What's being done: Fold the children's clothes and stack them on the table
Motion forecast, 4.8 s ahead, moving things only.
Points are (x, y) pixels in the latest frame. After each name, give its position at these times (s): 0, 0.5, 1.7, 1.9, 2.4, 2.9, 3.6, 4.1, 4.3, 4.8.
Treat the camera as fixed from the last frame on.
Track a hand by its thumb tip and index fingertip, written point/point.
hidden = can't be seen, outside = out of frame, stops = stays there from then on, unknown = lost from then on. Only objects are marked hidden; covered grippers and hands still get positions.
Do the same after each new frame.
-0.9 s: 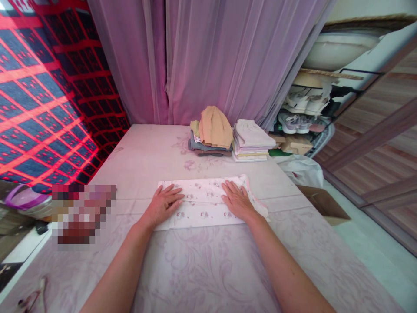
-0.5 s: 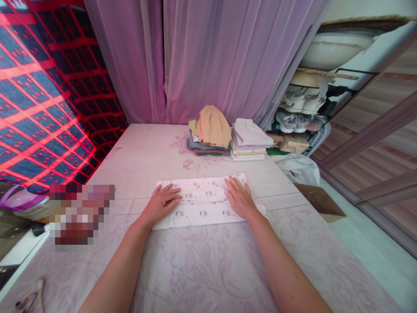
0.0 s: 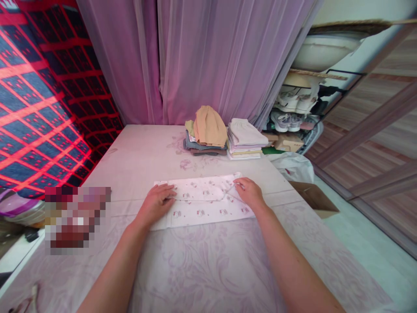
left hand: (173, 199)/(176, 196) (215, 204)/(215, 202) (222, 201)/(220, 204) (206, 190)/(204, 193) (179, 186)/(175, 188) (172, 184)/(168, 187) (167, 183)/(166, 184) (185, 189)/(186, 183) (211, 200)/(212, 195) (219, 195)/(218, 194)
right hand: (239, 186)/(233, 183) (233, 175)/(231, 175) (234, 173)/(233, 176) (237, 174)/(234, 177) (237, 174)/(236, 178) (235, 175)/(235, 178) (235, 175)/(235, 178) (237, 173)/(235, 175) (235, 173)/(231, 174) (239, 179)/(233, 179)

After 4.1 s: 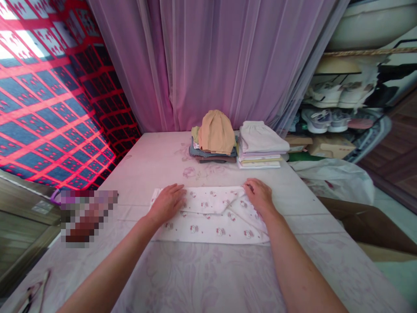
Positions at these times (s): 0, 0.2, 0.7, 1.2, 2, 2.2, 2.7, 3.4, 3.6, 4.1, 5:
left hand: (182, 199)/(185, 192) (208, 215)/(210, 208) (219, 210)/(218, 208) (221, 210)/(220, 199) (220, 213)/(217, 195) unknown
right hand: (245, 185)/(243, 186) (241, 185)/(237, 185) (247, 192)/(240, 191) (238, 187)/(229, 180) (220, 190)/(223, 181) (223, 192)/(224, 183) (226, 194)/(228, 184) (226, 196)/(228, 186) (212, 208)/(213, 193) (193, 221)/(192, 205) (170, 208)/(167, 199)

